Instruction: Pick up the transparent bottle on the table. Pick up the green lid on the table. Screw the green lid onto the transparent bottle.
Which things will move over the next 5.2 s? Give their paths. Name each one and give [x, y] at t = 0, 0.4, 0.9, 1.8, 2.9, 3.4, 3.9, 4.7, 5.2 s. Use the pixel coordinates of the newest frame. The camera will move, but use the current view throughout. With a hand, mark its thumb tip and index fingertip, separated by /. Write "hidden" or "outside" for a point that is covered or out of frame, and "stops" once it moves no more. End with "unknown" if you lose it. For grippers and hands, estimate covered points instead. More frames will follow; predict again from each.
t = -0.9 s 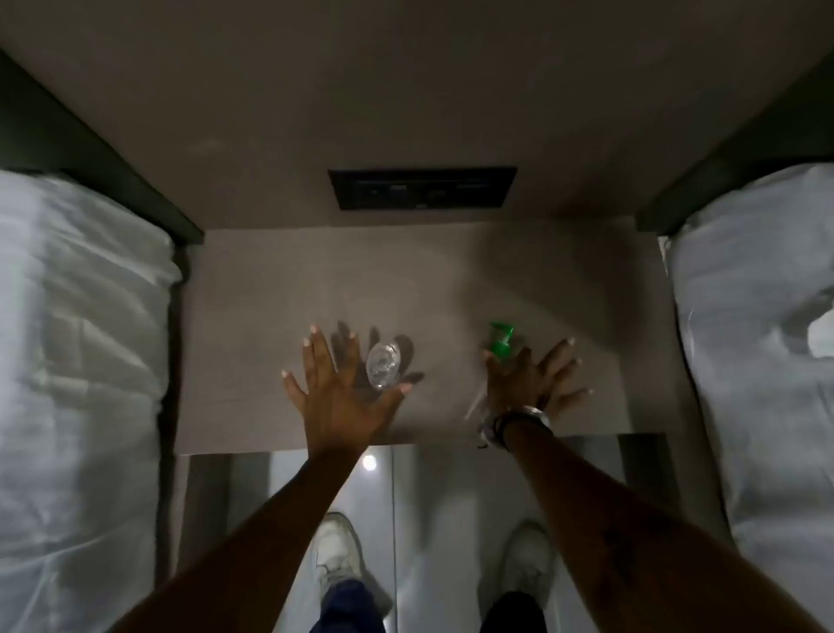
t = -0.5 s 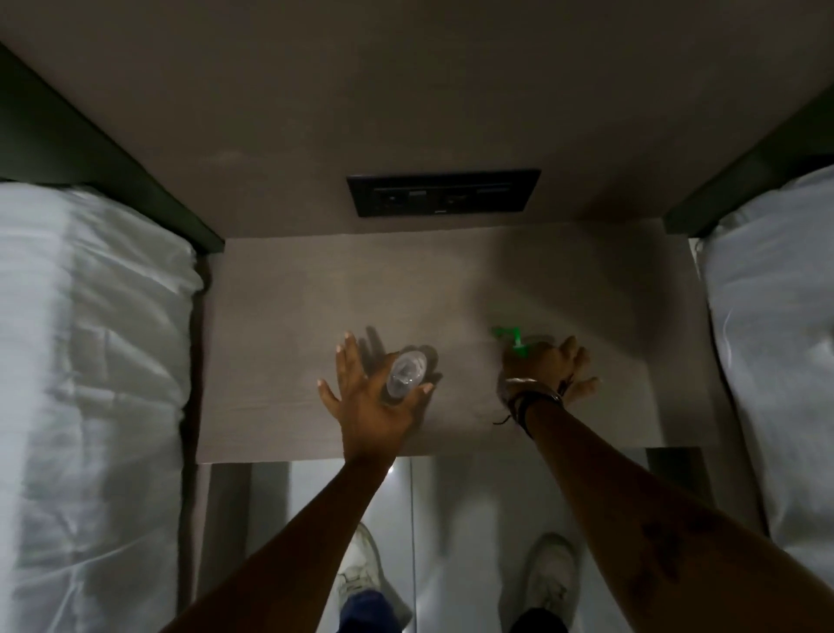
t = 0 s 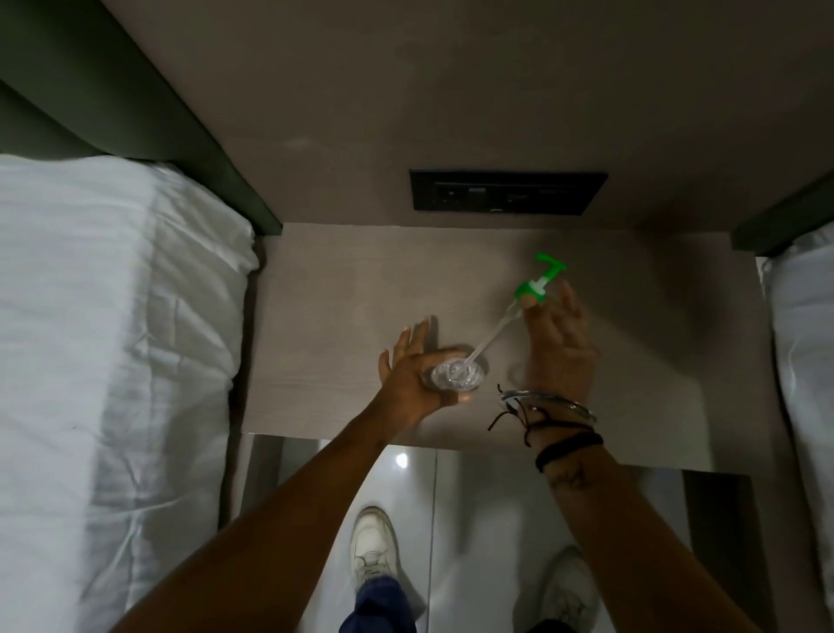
green pump lid with tube: [536, 286] [516, 296] [495, 327] [460, 365] [464, 369] [455, 369] [458, 365] stops
right hand: [524, 301]/[550, 279] [502, 314]/[519, 299] [480, 348]/[498, 330] [444, 392]/[467, 359] [435, 394]/[464, 341] [444, 386]/[466, 356] [438, 386]/[460, 330] [447, 384]/[464, 352] [443, 382]/[468, 356]

